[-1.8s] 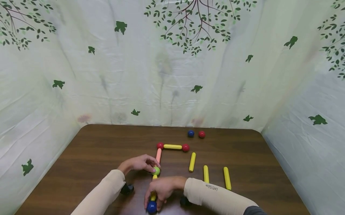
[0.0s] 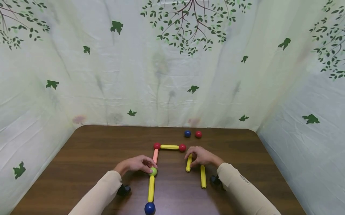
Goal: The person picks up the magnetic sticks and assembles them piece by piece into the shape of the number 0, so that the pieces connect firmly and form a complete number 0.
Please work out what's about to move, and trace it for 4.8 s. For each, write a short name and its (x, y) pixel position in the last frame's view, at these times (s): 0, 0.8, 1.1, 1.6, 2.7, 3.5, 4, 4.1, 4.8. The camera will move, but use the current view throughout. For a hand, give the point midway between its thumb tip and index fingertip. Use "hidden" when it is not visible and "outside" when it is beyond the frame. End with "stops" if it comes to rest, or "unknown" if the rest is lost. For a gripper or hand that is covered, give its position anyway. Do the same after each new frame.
yellow magnetic stick: (189, 162) (185, 163) (180, 171) (174, 194) (168, 206) stops
right hand: (182, 163) (181, 165) (175, 173) (168, 196) (162, 207) (172, 175) (193, 136) (193, 135) (192, 133)

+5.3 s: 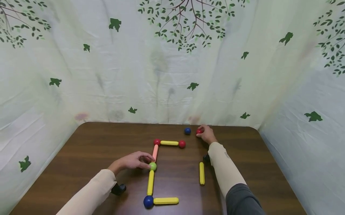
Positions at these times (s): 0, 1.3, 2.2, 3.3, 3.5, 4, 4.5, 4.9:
red magnetic ball: (199, 131) (199, 132) (193, 148) (183, 197) stops
left hand: (148, 165) (148, 199) stops
right hand: (193, 132) (192, 132) (186, 149) (176, 197) (177, 198) (177, 191) (194, 164) (194, 167)

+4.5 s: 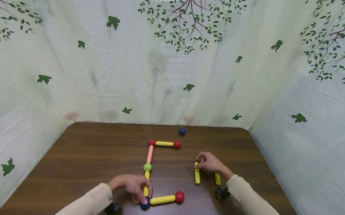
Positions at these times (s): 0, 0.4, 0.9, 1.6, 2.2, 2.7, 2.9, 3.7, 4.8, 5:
yellow magnetic stick: (197, 173) (197, 173) (197, 173) (192, 170) (179, 176) (179, 178) stops
right hand: (190, 164) (190, 167) (190, 168) (185, 164) (172, 168) (172, 171) (173, 172) (172, 174) (176, 131) (177, 131)

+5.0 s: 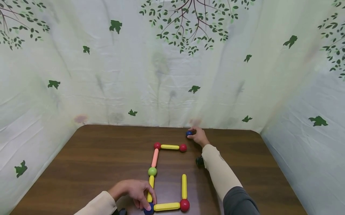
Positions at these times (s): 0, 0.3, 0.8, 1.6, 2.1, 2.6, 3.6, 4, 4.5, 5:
blue magnetic ball: (189, 134) (190, 134) (190, 135) (190, 135) (193, 145) (187, 162) (184, 168) stops
left hand: (148, 206) (151, 194) (183, 206) stops
right hand: (183, 134) (183, 134) (184, 134) (184, 134) (187, 144) (180, 160) (177, 167) (176, 168) (208, 163) (215, 172)

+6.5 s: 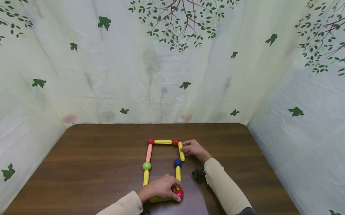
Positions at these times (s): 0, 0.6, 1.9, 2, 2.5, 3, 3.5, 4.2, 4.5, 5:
yellow magnetic stick: (163, 199) (163, 199) (163, 199) (163, 199) (163, 199) (161, 198) (161, 197) (161, 194) (163, 192) (163, 190)
yellow magnetic stick: (181, 152) (176, 150) (175, 150) (175, 150) (175, 150) (175, 150) (175, 150) (175, 149) stops
left hand: (176, 196) (176, 196) (176, 196) (176, 197) (153, 168) (144, 165) (144, 164) (145, 162) (146, 160) (146, 159)
right hand: (175, 148) (170, 147) (169, 161) stops

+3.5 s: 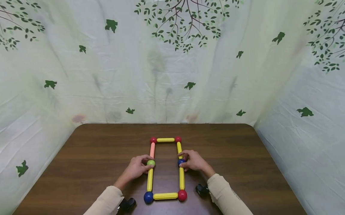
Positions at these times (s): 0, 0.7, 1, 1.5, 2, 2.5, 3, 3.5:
yellow magnetic stick: (165, 196) (166, 193) (167, 191) (167, 189) (168, 190) (168, 190) (168, 189) (169, 187)
red magnetic ball: (182, 195) (183, 193) (184, 190) (183, 189) (184, 190) (184, 190) stops
joined chain of colorful magnetic sticks and balls: (151, 164) (152, 162) (153, 159) (153, 159) (153, 159) stops
left hand: (149, 163) (150, 161) (151, 159) (151, 158) (151, 158) (151, 159) (151, 158) (153, 156)

